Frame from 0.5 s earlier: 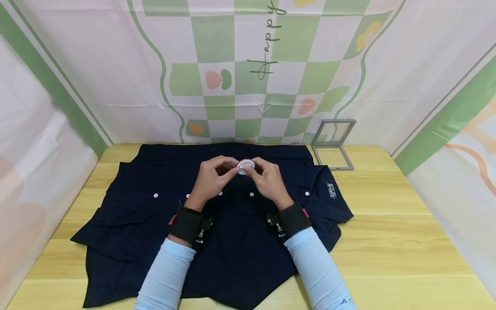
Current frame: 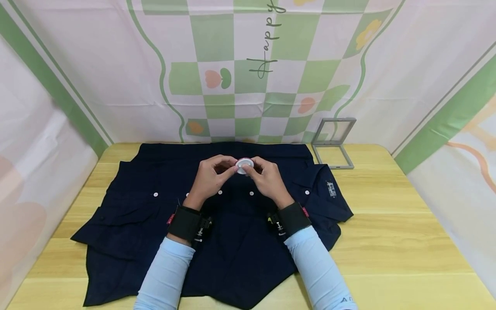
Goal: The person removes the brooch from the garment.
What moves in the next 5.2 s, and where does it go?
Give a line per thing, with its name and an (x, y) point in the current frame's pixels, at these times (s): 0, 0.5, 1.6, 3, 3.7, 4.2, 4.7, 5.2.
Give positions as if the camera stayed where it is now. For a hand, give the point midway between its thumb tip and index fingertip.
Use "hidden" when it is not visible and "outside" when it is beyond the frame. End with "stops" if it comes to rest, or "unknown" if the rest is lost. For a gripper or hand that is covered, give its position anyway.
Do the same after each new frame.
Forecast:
right hand: (251, 166) (250, 167) (256, 164) (257, 164) (256, 165) (255, 167) (256, 166) (261, 161)

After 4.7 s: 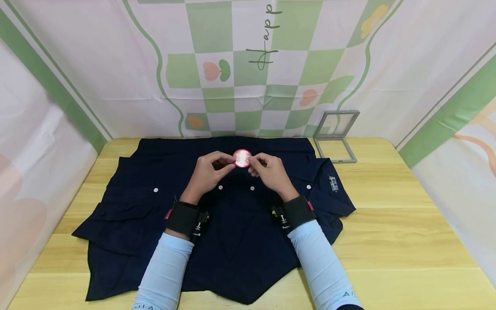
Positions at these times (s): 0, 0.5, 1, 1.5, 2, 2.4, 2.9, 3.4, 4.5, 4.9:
round red brooch with yellow flower: (242, 158) (249, 154) (250, 155) (252, 154) (276, 155) (290, 153) (327, 150) (339, 145) (337, 147) (336, 149)
left hand: (243, 163) (241, 163) (245, 166) (254, 172) (275, 177) (292, 174) (330, 183) (346, 186) (349, 194) (344, 194)
right hand: (256, 161) (262, 157) (263, 156) (266, 157) (291, 157) (306, 154) (344, 152) (356, 146) (354, 147) (354, 151)

